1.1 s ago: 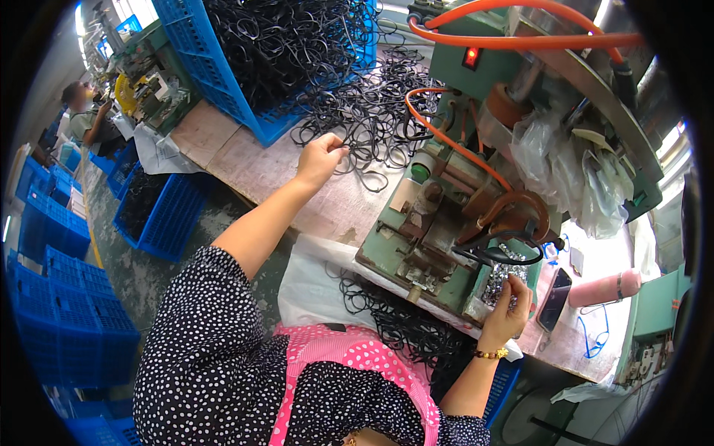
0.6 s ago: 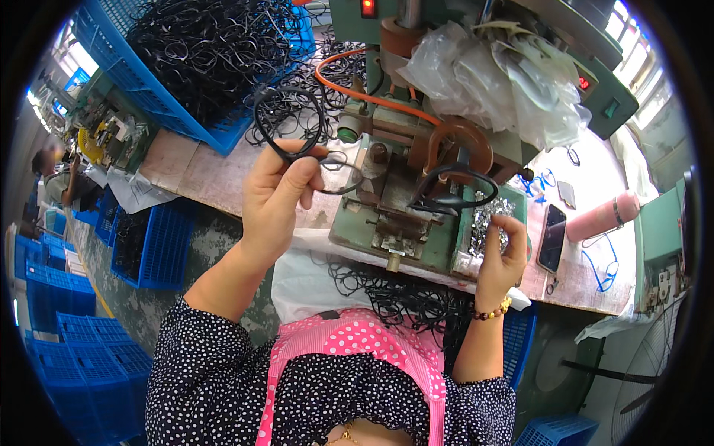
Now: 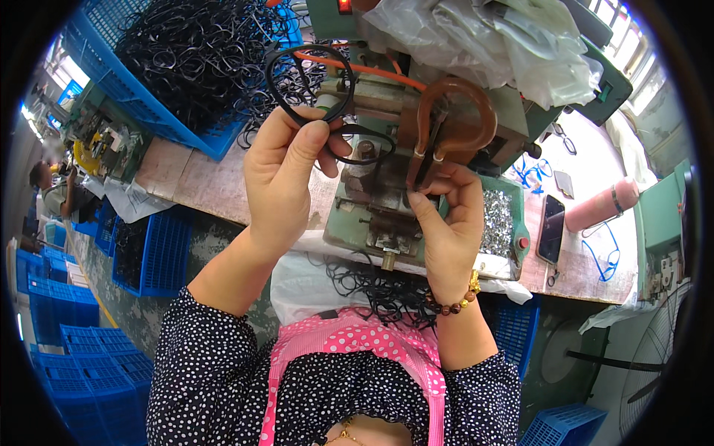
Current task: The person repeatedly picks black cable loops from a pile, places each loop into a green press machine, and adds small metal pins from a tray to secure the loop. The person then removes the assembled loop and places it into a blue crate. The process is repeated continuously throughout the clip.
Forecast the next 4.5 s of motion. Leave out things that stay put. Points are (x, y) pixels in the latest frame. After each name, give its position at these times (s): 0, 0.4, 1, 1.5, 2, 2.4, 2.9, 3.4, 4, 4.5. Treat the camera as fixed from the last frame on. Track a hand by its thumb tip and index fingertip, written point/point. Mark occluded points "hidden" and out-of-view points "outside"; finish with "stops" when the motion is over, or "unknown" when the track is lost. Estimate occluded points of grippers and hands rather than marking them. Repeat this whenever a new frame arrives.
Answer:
black plastic eyeglass frame: (331, 114) (332, 109) (331, 127) (339, 133) (340, 111) (351, 102) (358, 119) (432, 175) (409, 192) (425, 192)
left hand: (312, 126)/(326, 114) (318, 125)/(329, 113) (319, 138)/(334, 129) (321, 138)/(333, 123) (316, 119)/(334, 111) (320, 113)/(338, 110) (333, 139)/(346, 134) (404, 197)/(407, 186) (391, 218)/(392, 200) (411, 209)/(408, 194)
right hand: (414, 196)/(436, 167) (411, 196)/(437, 166) (407, 194)/(435, 162) (407, 194)/(434, 163) (409, 195)/(435, 163) (413, 193)/(438, 164) (414, 192)/(439, 161) (498, 214)/(511, 194) (534, 249)/(543, 238) (539, 244)/(547, 234)

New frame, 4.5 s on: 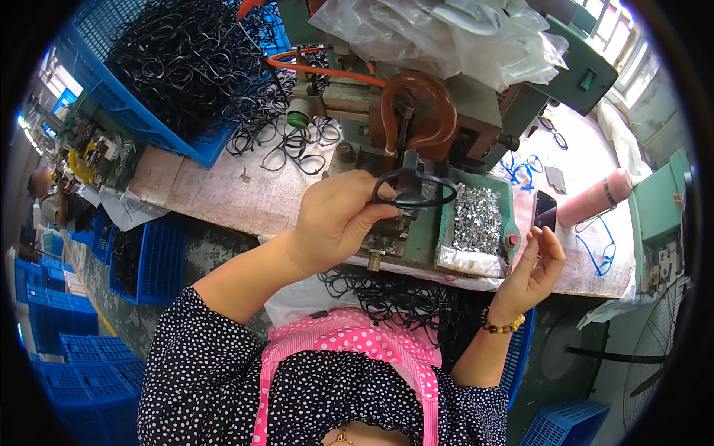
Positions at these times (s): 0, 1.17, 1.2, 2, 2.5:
black plastic eyeglass frame: (412, 192) (433, 179) (433, 179) hidden hidden
left hand: (391, 209)/(387, 194) (336, 275)/(341, 259) (326, 288)/(330, 272) (328, 329)/(320, 315) outside
right hand: (529, 240)/(536, 230) (481, 216)/(480, 213) (480, 216)/(480, 213) (477, 215)/(477, 199) (484, 221)/(482, 214)

